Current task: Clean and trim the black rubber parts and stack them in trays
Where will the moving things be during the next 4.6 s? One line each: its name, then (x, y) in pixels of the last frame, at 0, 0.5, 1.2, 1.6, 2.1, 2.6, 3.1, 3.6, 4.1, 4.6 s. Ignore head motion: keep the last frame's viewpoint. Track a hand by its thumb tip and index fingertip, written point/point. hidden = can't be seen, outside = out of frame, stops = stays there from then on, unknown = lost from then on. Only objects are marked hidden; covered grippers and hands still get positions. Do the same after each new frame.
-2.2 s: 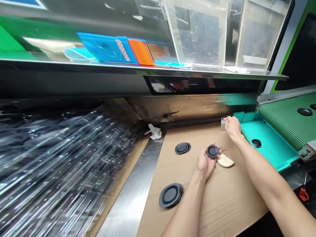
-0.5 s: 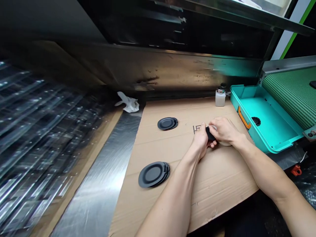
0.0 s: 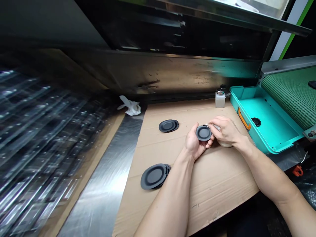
black round rubber part: (203, 133) (207, 134) (209, 134) (202, 133) (192, 128) (197, 129) (201, 130) (194, 129) (197, 128) (206, 128)
beige half-round sponge: (226, 144) (226, 144) (226, 144) (226, 144) (221, 136) (198, 127) (205, 120) (215, 126) (208, 123) (218, 120)
small white cloth: (208, 125) hidden hidden (212, 123) (237, 129) stops
left hand: (200, 124)/(211, 130) (203, 124)/(212, 134) (203, 125)/(213, 138) (196, 126)/(209, 128) (181, 122)/(199, 121) (194, 124)/(204, 119) (196, 124)/(205, 121) (187, 123)/(197, 119) (191, 123)/(200, 118) (214, 130)/(197, 114)
right hand: (210, 125)/(208, 128) (211, 128)/(211, 132) (210, 128)/(211, 132) (216, 123)/(215, 125) (219, 142)/(220, 135) (197, 133)/(196, 131) (201, 132)/(196, 129) (214, 128)/(216, 121) (205, 128)/(211, 116) (214, 124)/(219, 113)

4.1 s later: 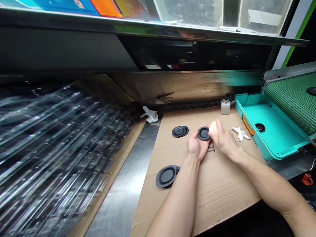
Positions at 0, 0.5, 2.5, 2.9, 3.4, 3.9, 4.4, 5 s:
black round rubber part: (204, 134) (211, 133) hidden hidden hidden hidden hidden hidden
black round rubber part: (312, 91) (312, 91) (312, 91) (299, 90) (205, 135) (206, 133) (208, 131) (211, 132)
beige half-round sponge: (213, 128) (221, 126) hidden hidden (221, 125) (210, 131) (212, 132) (212, 129)
left hand: (199, 129)/(207, 124) (218, 135)/(203, 120) (310, 93)/(305, 85) (302, 88)/(293, 87) (198, 130)/(205, 127) (206, 129)/(211, 124) stops
right hand: (211, 133)/(216, 122) (219, 129)/(224, 119) unknown

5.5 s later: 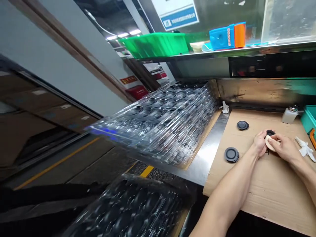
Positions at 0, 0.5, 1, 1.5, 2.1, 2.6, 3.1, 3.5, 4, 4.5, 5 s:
black round rubber part: (270, 134) (270, 137) (260, 134) (261, 136) (270, 144) (270, 146) (269, 146) (259, 137) (260, 133) (260, 135) (261, 140)
beige half-round sponge: (270, 142) (274, 139) (275, 146) (275, 146) (275, 146) (275, 146) (275, 146) (275, 146) (277, 132) (257, 139) (265, 140)
small white cloth: (306, 149) (306, 149) (296, 142) (286, 134) hidden hidden hidden (298, 136) outside stops
left hand: (267, 131)/(272, 130) (268, 132)/(273, 132) (255, 128)/(265, 130) (257, 131)/(269, 133) (269, 129)/(274, 144) (270, 133)/(273, 148) (271, 133)/(274, 147) (256, 130)/(270, 136) (256, 127)/(263, 126) (257, 130)/(266, 130) (259, 132)/(266, 134)
right hand: (271, 138)/(271, 138) (275, 136)/(274, 135) (289, 135)/(289, 137) (281, 134)/(278, 132) (273, 139)/(271, 143) (274, 141)/(272, 145) (274, 141)/(272, 144) (287, 137)/(285, 138) (275, 137)/(276, 129) (265, 144)/(260, 140) (268, 139)/(267, 136)

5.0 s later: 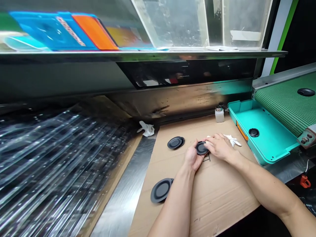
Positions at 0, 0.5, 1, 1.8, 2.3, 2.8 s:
black round rubber part: (202, 147) (201, 142) (212, 144) (212, 144) (202, 145) (206, 153)
beige half-round sponge: (207, 144) (213, 138) (214, 137) (215, 136) (211, 141) (214, 141)
left hand: (197, 140)/(205, 139) (205, 138)/(197, 131) (223, 148)/(203, 130) (219, 146)/(203, 130) (210, 142)/(202, 134) (212, 154)/(205, 144)
right hand: (206, 144)/(206, 141) (211, 145)/(211, 141) stops

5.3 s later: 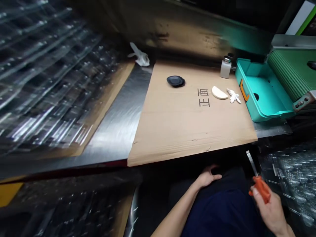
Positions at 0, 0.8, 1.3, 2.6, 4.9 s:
stack of black rubber parts: (216, 171) (212, 166) (209, 166) (207, 165) hidden
left hand: (221, 177)/(220, 166) (218, 167)/(215, 160) (208, 156)/(210, 161) (213, 162)/(211, 159) unknown

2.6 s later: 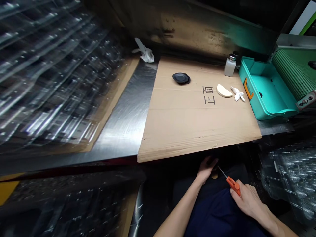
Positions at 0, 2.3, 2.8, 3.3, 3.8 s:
right hand: (234, 188)/(236, 192) (215, 154)/(216, 156) (216, 154)/(216, 154) stops

